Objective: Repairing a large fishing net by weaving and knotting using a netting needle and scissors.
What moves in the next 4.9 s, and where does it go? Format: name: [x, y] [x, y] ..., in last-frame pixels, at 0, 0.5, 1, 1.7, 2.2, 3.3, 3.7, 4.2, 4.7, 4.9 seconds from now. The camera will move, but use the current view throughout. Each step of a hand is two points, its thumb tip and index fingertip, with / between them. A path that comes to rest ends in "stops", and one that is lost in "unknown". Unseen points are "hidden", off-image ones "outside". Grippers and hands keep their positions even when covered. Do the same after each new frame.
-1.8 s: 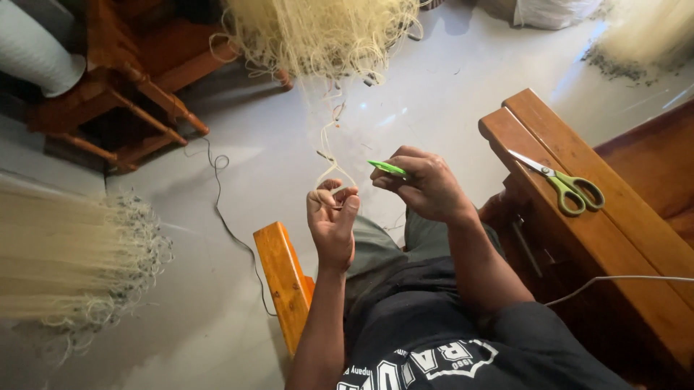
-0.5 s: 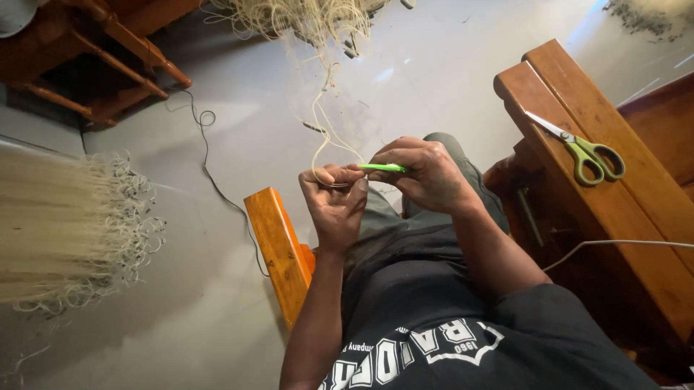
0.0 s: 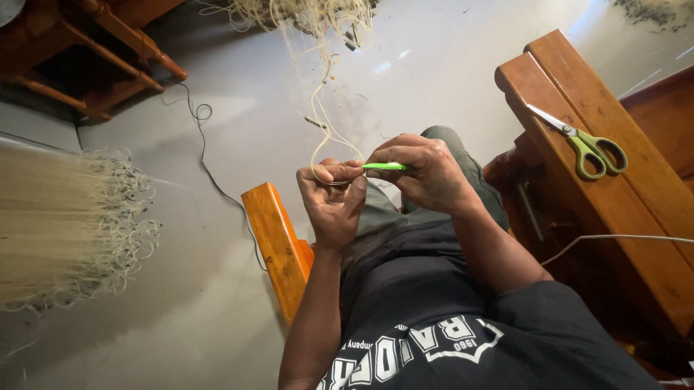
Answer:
green netting needle: [387, 167] [387, 173] [413, 142] [360, 175] [346, 254] [403, 214] [442, 156] [382, 193] [386, 191] [380, 240]
pale fishing net with weighted edge cord: [329, 133] [333, 134] [329, 131] [339, 134] [316, 130] [309, 129] [303, 128] [305, 129] [296, 125] [278, 128]
left hand: [363, 178]/[330, 179] [362, 179]/[328, 186] [355, 174]/[323, 184] [361, 184]/[331, 190] [337, 168]/[309, 179] [336, 167]/[311, 183] [324, 164]/[299, 180] [326, 165]/[302, 179] [324, 165]/[300, 175] [329, 165]/[289, 171]
right hand: [371, 174]/[367, 164] [372, 184]/[366, 163] [386, 150]/[393, 139] [357, 192]/[341, 184] [369, 252]/[346, 246] [382, 213]/[367, 193] [435, 174]/[418, 164] [376, 202]/[386, 214] [384, 203]/[396, 211] [383, 241]/[392, 243]

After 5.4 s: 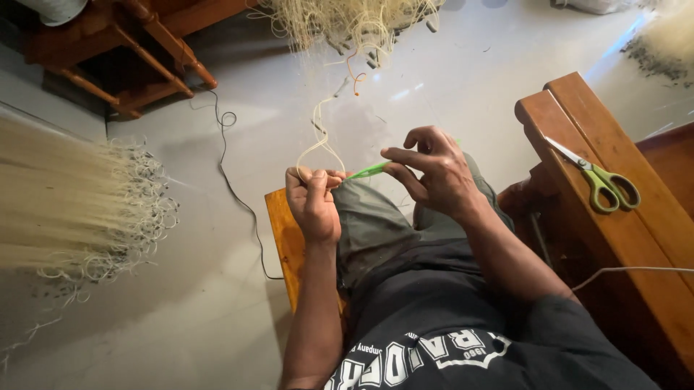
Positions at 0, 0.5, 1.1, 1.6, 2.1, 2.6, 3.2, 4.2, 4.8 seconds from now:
green netting needle: [393, 164] [354, 183] [471, 162] [399, 206] [394, 245] [376, 171] [369, 164] [412, 194] [411, 284]
pale fishing net with weighted edge cord: [324, 139] [347, 137] [315, 134] [317, 136] [317, 135] [319, 137] [334, 137] [317, 139] [327, 140]
left hand: [323, 170]/[312, 182] [343, 173]/[333, 184] [323, 167]/[313, 180] [330, 168]/[312, 182] [342, 174]/[316, 181] [309, 167]/[314, 177] [324, 170]/[326, 180] [317, 171]/[311, 187] [347, 167]/[323, 191]
right hand: [387, 166]/[384, 153] [359, 190]/[357, 161] [432, 189]/[420, 187] [394, 223]/[397, 235] [390, 252]/[399, 258] [382, 171]/[380, 159] [372, 156]/[375, 152] [401, 211]/[398, 193] [397, 279]/[384, 276]

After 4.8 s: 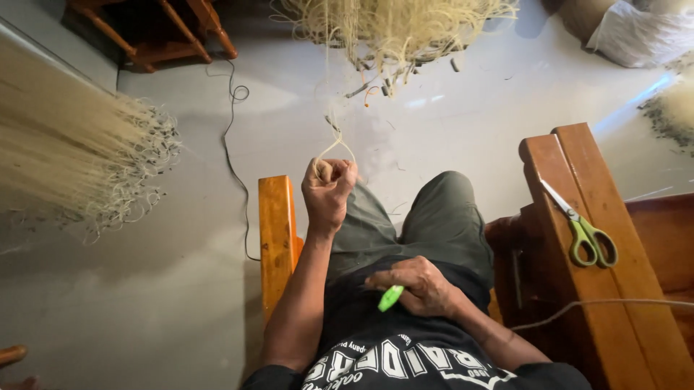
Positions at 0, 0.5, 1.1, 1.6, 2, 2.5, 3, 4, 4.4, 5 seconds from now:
green netting needle: [391, 296] [392, 272] [397, 205] [438, 232] [646, 278] [397, 238] [391, 210] [611, 226] [445, 204] [440, 275]
pale fishing net with weighted edge cord: [338, 138] [360, 144] [377, 148] [376, 157] [355, 153] [349, 157] [350, 154] [349, 148] [347, 150] [345, 154]
left hand: [353, 167]/[324, 187] [380, 217]/[342, 192] [344, 212]/[358, 201] [389, 251]/[360, 212] [380, 206]/[341, 201] [376, 200]/[331, 198] [385, 208]/[337, 201] [357, 196]/[328, 197] stops
right hand: [379, 288]/[367, 283] [403, 285]/[379, 268] [403, 208]/[404, 200] [416, 234]/[415, 215] [595, 288]/[588, 264] [403, 232]/[386, 226] [400, 222]/[388, 213] [587, 235]/[547, 230] [435, 224]/[439, 218] [422, 283]/[415, 285]

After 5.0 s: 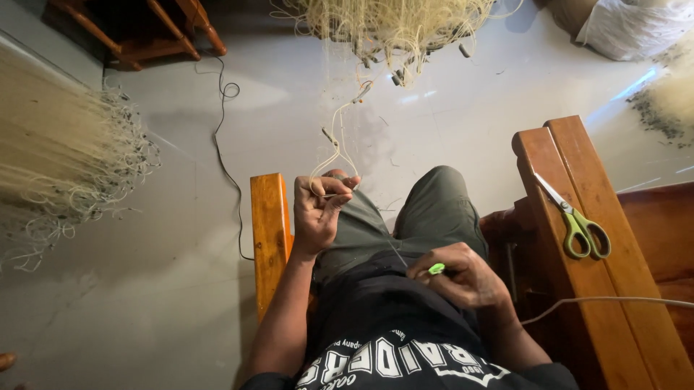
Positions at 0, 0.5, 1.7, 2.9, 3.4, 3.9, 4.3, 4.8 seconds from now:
green netting needle: [435, 270] [411, 281] [400, 200] [373, 191] [434, 299] [395, 218] [392, 219] [407, 197]
pale fishing net with weighted edge cord: [337, 149] [342, 154] [332, 144] [348, 150] [344, 145] [343, 145] [356, 152] [346, 147]
left hand: [346, 192]/[325, 195] [353, 198]/[333, 200] [348, 190]/[321, 194] [367, 200]/[341, 201] [348, 182]/[326, 189] [353, 184]/[329, 187] [369, 198]/[345, 198] [355, 194]/[337, 195]
right hand: [417, 278]/[410, 280] [396, 287]/[388, 289] [417, 214]/[391, 178] [362, 232]/[358, 200] [378, 285]/[381, 296] [380, 225]/[383, 240] [380, 229]/[389, 240] [413, 202]/[395, 184]

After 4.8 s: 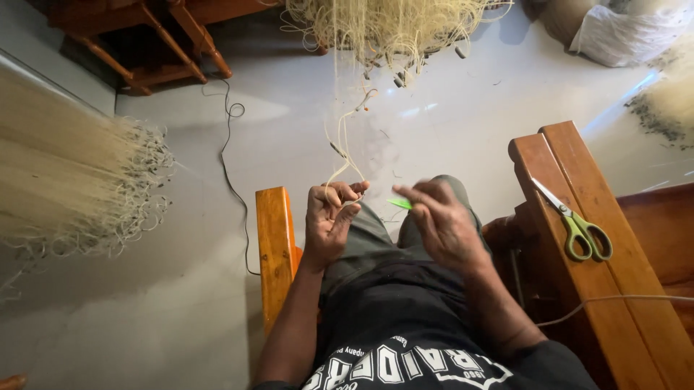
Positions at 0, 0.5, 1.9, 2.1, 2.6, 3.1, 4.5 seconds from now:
green netting needle: [408, 205] [418, 160] [362, 187] [356, 187] [459, 264] [362, 255] [349, 265]
pale fishing net with weighted edge cord: [347, 159] [348, 153] [321, 148] [328, 148] [348, 151] [337, 153] [341, 160]
left hand: [356, 204]/[339, 205] [359, 201]/[343, 200] [336, 211]/[306, 187] [331, 206]/[312, 188] [356, 207]/[338, 199] [339, 199]/[328, 198] [341, 208]/[330, 207]
right hand: [413, 209]/[395, 192] [383, 171]/[387, 168] [369, 193]/[368, 182] [364, 190]/[364, 183] [392, 246]/[392, 236] [368, 258]/[352, 245] [367, 265]/[355, 262]

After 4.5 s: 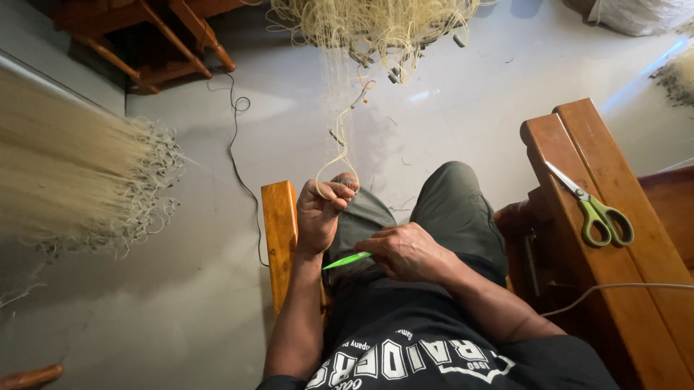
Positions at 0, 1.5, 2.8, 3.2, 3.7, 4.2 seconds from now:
green netting needle: [356, 258] [360, 175] [387, 245] [401, 182] [381, 174] [368, 215]
pale fishing net with weighted edge cord: [343, 152] [339, 139] [354, 142] [341, 139] [354, 136] [370, 140]
left hand: [344, 200]/[334, 199] [324, 177]/[324, 185] [361, 176]/[354, 188] [334, 172]/[351, 174] [342, 178]/[354, 178] [372, 193]/[380, 191]
right hand: [374, 257]/[362, 254] [368, 170]/[369, 162] [390, 246]/[379, 243] [412, 186]/[403, 164] [384, 178]/[385, 157] [369, 208]/[367, 198]

